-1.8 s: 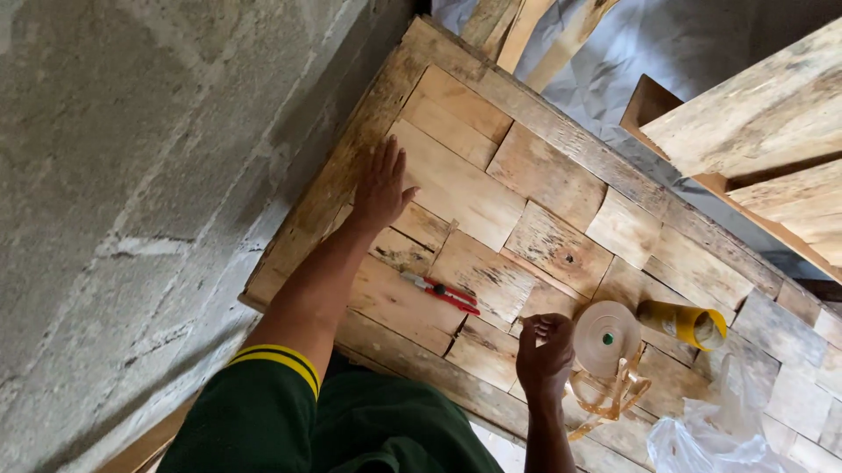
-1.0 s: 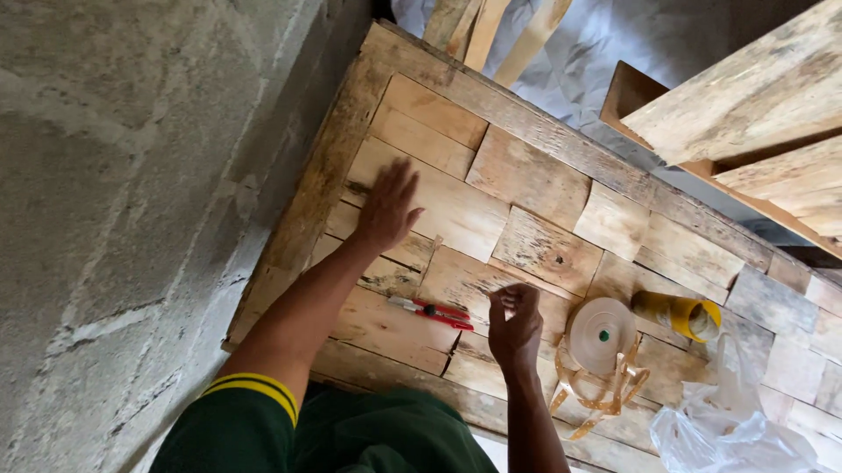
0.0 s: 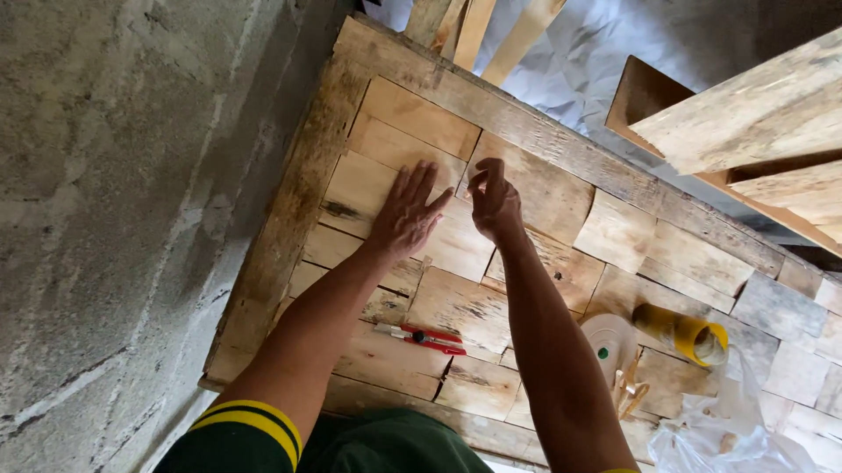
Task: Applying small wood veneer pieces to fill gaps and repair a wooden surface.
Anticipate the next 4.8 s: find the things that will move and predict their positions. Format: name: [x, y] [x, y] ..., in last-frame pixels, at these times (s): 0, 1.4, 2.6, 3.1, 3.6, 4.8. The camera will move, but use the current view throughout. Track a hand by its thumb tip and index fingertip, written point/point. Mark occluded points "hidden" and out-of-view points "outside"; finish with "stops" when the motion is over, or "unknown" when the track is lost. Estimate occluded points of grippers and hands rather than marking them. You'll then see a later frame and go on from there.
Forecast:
small piece of tan veneer tape: [467, 192] [462, 165] [465, 164] [461, 170] [461, 168] hidden
left hand: [441, 217]/[453, 183] [452, 222]/[457, 175] [452, 223]/[453, 182] [451, 224]/[455, 187] [455, 226]/[455, 185] [439, 198]/[448, 173]
right hand: [477, 190]/[481, 165] [469, 149]/[471, 133] [476, 152]/[470, 138] [471, 168]/[462, 153] [461, 164]/[484, 149] [448, 204]/[466, 160]

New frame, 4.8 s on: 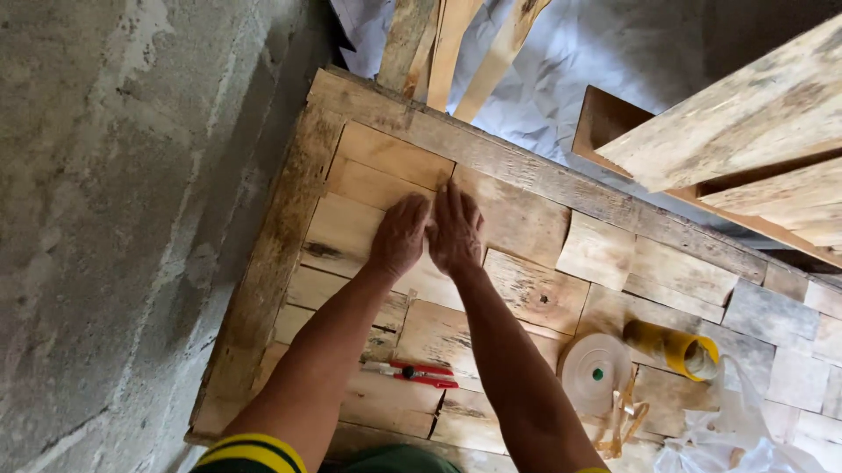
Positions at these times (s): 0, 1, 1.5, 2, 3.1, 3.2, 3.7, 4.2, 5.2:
left hand: [420, 222]/[427, 197] [378, 215]/[343, 167] [368, 253]/[334, 202] [375, 222]/[339, 170] [388, 173]/[351, 113] [388, 174]/[351, 114] [376, 205]/[338, 151] [356, 280]/[316, 228] [334, 396]/[268, 371]

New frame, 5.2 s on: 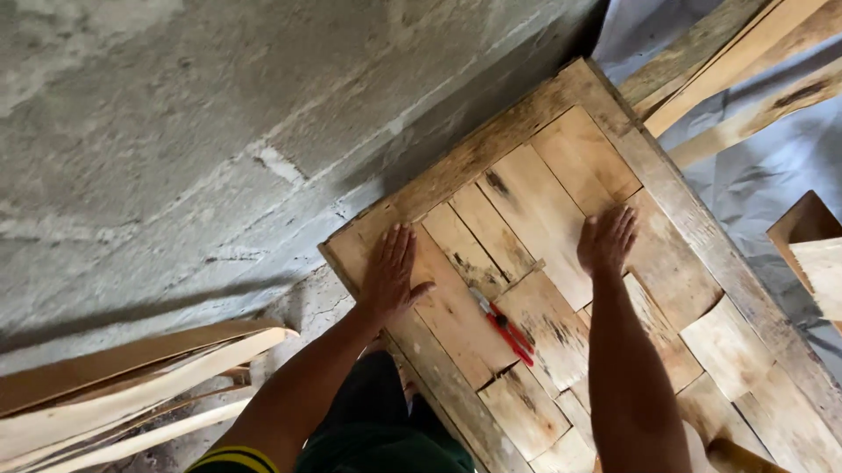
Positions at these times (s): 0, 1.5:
left hand: [435, 286]/[409, 232] [374, 317]/[374, 254]
right hand: [590, 218]/[626, 205] [491, 333]/[500, 323]

